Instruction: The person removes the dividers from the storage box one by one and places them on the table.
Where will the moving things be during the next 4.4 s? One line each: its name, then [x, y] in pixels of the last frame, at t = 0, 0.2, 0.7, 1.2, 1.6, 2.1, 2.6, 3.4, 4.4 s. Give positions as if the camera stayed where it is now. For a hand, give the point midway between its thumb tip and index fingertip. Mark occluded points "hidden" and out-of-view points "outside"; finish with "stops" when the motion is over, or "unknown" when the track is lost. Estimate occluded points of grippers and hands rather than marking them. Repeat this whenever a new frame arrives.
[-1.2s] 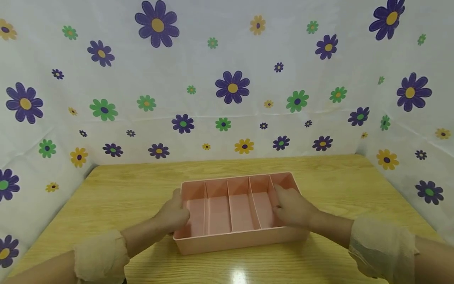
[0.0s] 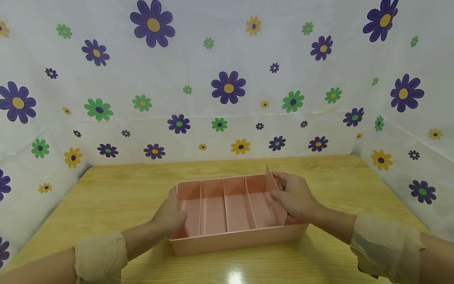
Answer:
pink plastic divider: [275, 195] [276, 191] [280, 171] [285, 160] [290, 163] [298, 141] [300, 147] [305, 177] [298, 170]
right hand: [261, 179] [262, 174] [264, 155] [270, 143] [280, 153] [292, 138] [292, 146] [288, 181] [281, 177]

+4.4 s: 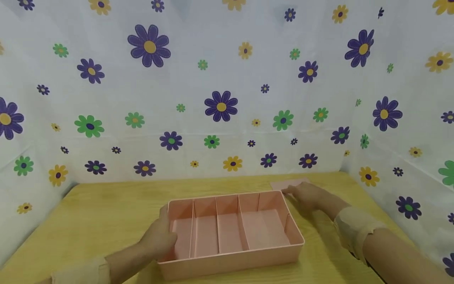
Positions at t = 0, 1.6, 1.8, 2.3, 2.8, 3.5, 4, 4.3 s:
pink plastic divider: [290, 185] [283, 178] stops
pink plastic divider: [243, 222] [243, 219] [244, 219] [243, 219] [243, 214] [247, 198] [275, 155] [281, 156]
right hand: [274, 193] [232, 215] [230, 223] [235, 232] [232, 222] [239, 201] [265, 153] [276, 157]

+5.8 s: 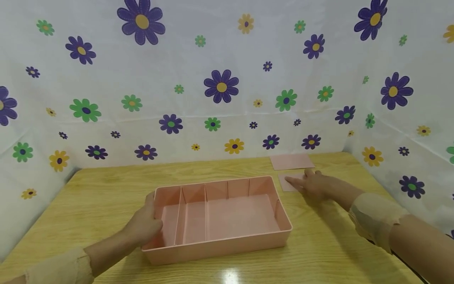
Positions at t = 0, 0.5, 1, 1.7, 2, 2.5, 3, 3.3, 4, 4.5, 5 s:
pink plastic divider: [206, 212] [206, 212] [206, 212] [206, 212] [206, 212] [206, 212] [202, 213] [199, 213] [195, 208] [192, 189] [244, 148]
right hand: [281, 181] [281, 179] [279, 178] [276, 159] [252, 157] [209, 191] [202, 226] [203, 222] [205, 207] [205, 186] [238, 150]

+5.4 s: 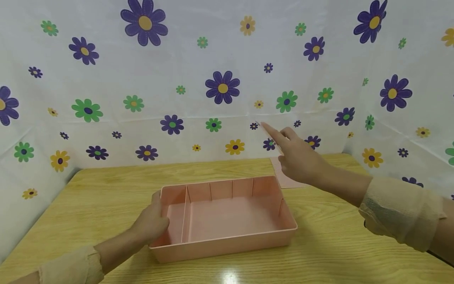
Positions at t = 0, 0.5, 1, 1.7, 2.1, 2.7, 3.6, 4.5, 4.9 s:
pink plastic divider: [273, 138] [303, 156] [305, 188] [307, 207] [307, 202] [307, 197] stops
right hand: [262, 141] [291, 156] [294, 184] [293, 207] [292, 200] [290, 196] stops

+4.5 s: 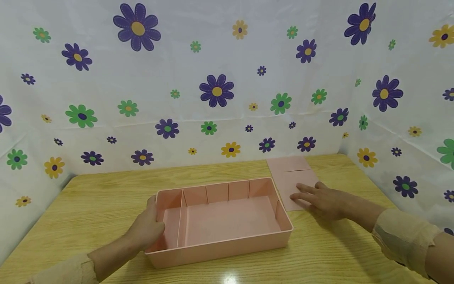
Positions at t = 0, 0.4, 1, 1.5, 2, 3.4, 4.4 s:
right hand: [288, 197] [287, 196] [287, 197] [287, 196] [287, 197] [189, 210] [176, 221]

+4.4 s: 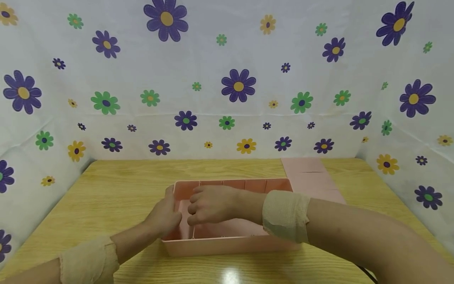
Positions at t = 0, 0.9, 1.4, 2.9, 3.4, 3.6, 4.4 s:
pink storage box: [233, 223] [233, 219] [233, 218] [221, 212] [211, 203] [209, 201] [209, 198]
pink plastic divider: [196, 210] [195, 201] [189, 181] [291, 186] [289, 197] [304, 204] [328, 229]
left hand: [174, 195] [174, 195] [175, 194] [165, 189] [161, 182] [161, 181] [159, 178]
right hand: [192, 213] [195, 199] [188, 176] [286, 184] [285, 196] [296, 203] [314, 227]

